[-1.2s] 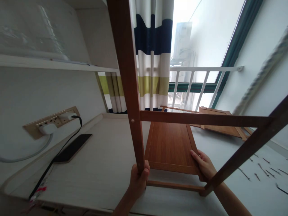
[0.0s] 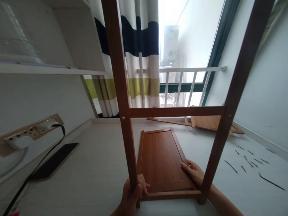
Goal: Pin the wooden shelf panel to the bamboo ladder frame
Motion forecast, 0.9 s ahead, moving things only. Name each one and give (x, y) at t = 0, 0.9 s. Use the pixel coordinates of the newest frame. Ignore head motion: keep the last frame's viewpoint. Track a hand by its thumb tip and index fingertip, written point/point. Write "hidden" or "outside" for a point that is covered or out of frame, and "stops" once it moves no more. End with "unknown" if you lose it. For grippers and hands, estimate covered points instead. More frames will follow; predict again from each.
bamboo ladder frame: (176, 112) (175, 122)
right hand: (182, 162)/(178, 164) (215, 183)/(200, 176)

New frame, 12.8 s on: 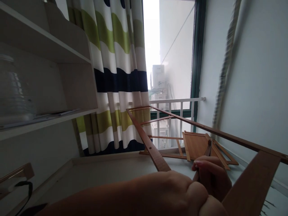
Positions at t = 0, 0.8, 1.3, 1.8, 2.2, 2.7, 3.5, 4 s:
bamboo ladder frame: hidden (198, 121) (193, 111) (186, 115) (180, 121) stops
wooden shelf panel: (202, 168) hidden hidden hidden (189, 159) (189, 160) (190, 159) (191, 158)

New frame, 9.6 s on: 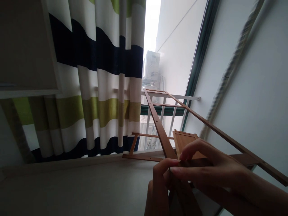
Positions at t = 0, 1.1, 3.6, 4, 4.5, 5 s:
bamboo ladder frame: hidden (201, 130) (207, 134) (213, 136) (209, 134) (208, 135)
black hex key: hidden hidden outside (197, 182) (185, 177) (183, 176)
metal screw: (180, 163) (179, 176) (185, 179) (188, 187) (183, 181) (180, 178)
right hand: (196, 188)/(173, 172) (184, 181)/(192, 184) outside (204, 187)/(196, 196) (193, 178)/(190, 187) (191, 177)/(192, 188)

